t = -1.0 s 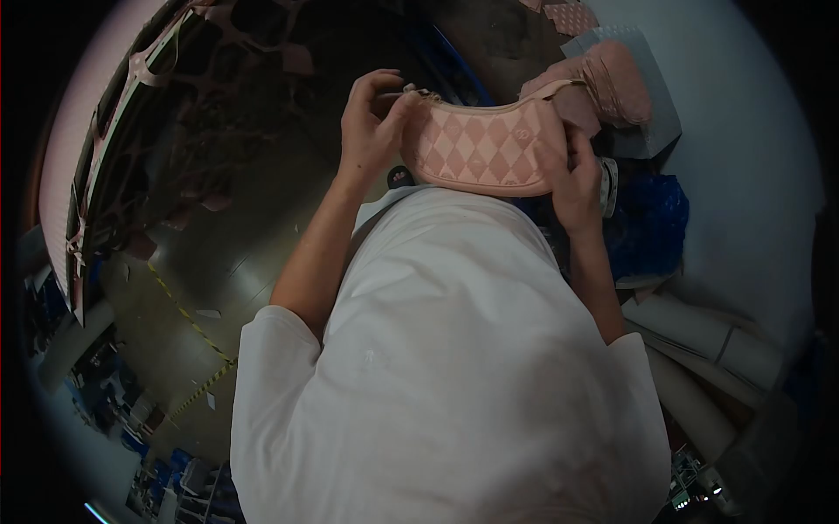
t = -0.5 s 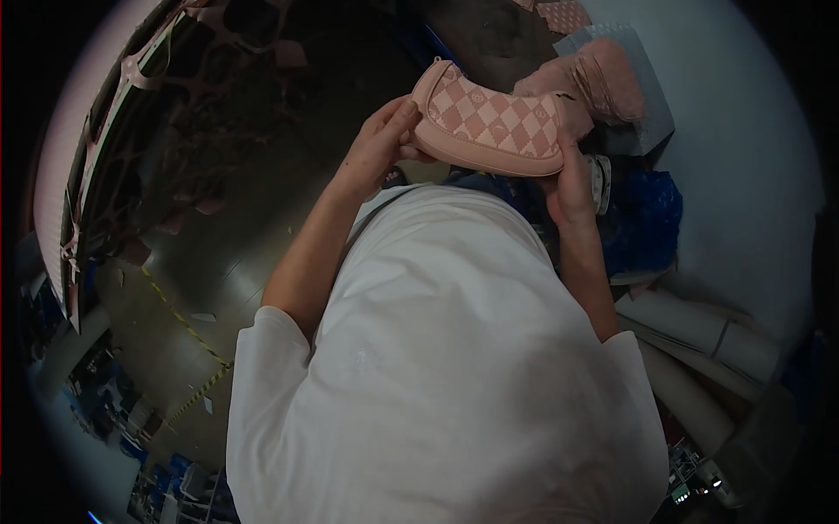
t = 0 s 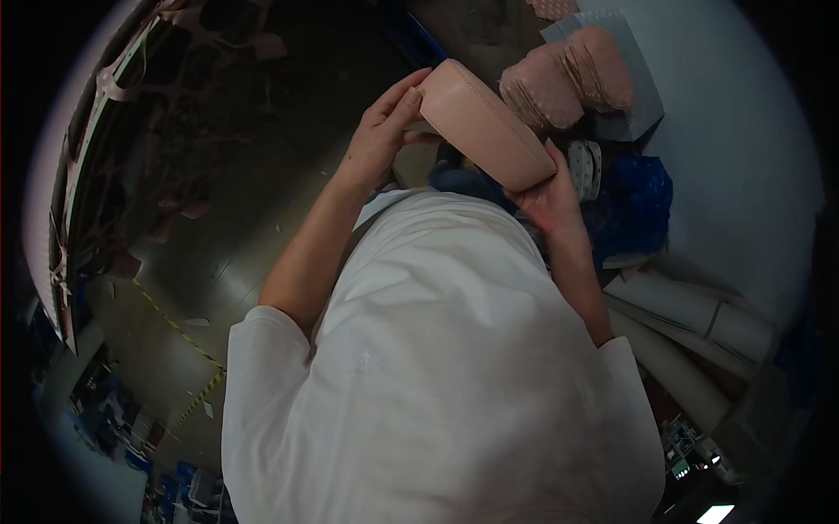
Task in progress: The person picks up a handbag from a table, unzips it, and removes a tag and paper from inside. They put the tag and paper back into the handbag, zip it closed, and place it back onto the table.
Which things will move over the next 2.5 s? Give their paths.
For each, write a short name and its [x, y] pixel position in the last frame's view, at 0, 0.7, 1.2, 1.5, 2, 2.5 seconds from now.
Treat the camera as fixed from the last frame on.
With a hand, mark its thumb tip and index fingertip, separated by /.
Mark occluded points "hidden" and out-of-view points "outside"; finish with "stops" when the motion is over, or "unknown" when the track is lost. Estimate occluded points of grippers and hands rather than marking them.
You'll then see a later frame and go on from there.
pink diamond-patterned handbag: [486, 126] [518, 146] [538, 176] [536, 199] [572, 236] [586, 208]
left hand: [414, 89]/[431, 76] [489, 130]/[473, 103] [527, 156]/[515, 118] [471, 146]/[453, 122] [382, 210]/[367, 197] [385, 213]/[371, 201]
right hand: [552, 141]/[517, 139] [586, 176]/[579, 146] [604, 211]/[595, 186] [563, 225]/[566, 218] [574, 256]/[573, 259] [539, 242]/[543, 245]

